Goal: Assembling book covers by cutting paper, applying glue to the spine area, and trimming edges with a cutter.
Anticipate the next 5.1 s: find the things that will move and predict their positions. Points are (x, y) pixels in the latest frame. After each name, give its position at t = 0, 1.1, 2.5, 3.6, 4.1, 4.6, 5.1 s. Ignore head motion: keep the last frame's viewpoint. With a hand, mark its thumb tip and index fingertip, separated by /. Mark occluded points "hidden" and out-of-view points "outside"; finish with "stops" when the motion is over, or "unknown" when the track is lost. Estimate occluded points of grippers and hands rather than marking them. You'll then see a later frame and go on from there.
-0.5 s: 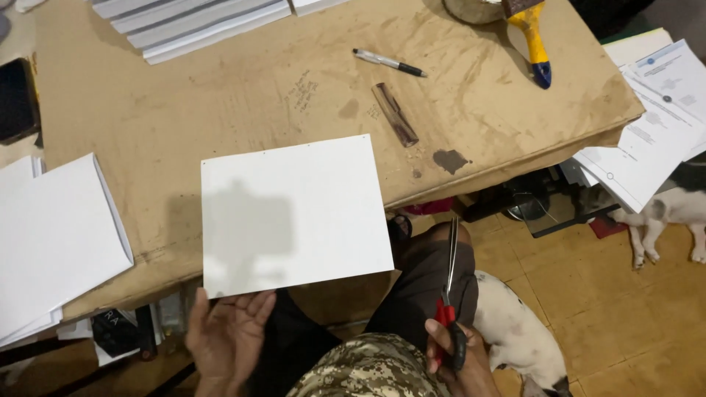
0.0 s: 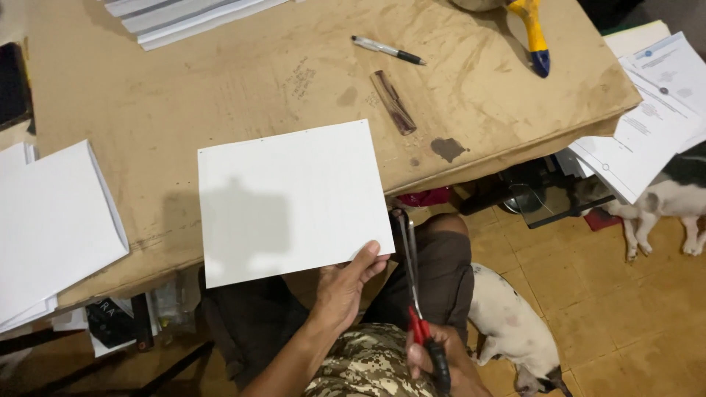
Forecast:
white stapled paper stack: (292, 203) (292, 205) (295, 206) (296, 207) (294, 202) (300, 219) (301, 223)
red and black scissors: (417, 311) (403, 302) (401, 302) (402, 303) (401, 302) (403, 299) (403, 296)
left hand: (374, 248)/(374, 248) (373, 255)/(377, 253) (377, 252)/(368, 241) (378, 255)/(371, 245) (343, 249)/(331, 235) (346, 274)/(344, 264) (348, 275)/(345, 264)
right hand: (408, 340)/(405, 351) (396, 330)/(394, 342) (383, 325)/(391, 341) (384, 328)/(407, 350) (386, 337)/(403, 352) (384, 329)/(394, 342) (384, 328)/(391, 340)

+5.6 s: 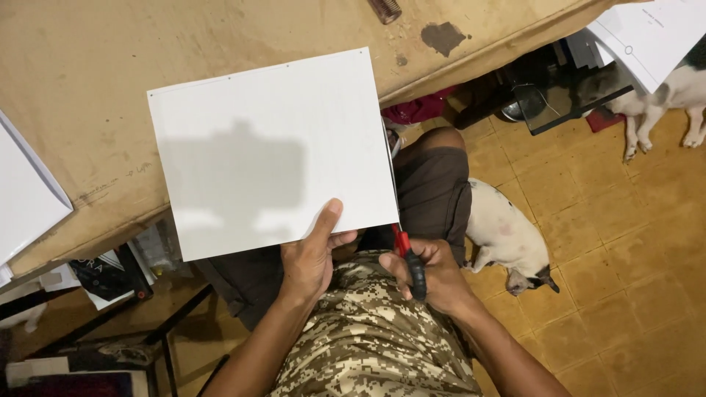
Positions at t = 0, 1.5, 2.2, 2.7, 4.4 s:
white stapled paper stack: (276, 156) (283, 186) (285, 196) (287, 201) (132, 105)
red and black scissors: (398, 228) (405, 240) (404, 237) (404, 242) hidden
left hand: (337, 213)/(332, 201) (343, 239)/(346, 235) (344, 252)/(342, 251) (342, 261)/(340, 256) (43, 255)/outside
right hand: (382, 261)/(395, 273) (381, 266)/(376, 253) (383, 254)/(378, 259) (384, 254)/(374, 252) (383, 15)/(392, 30)

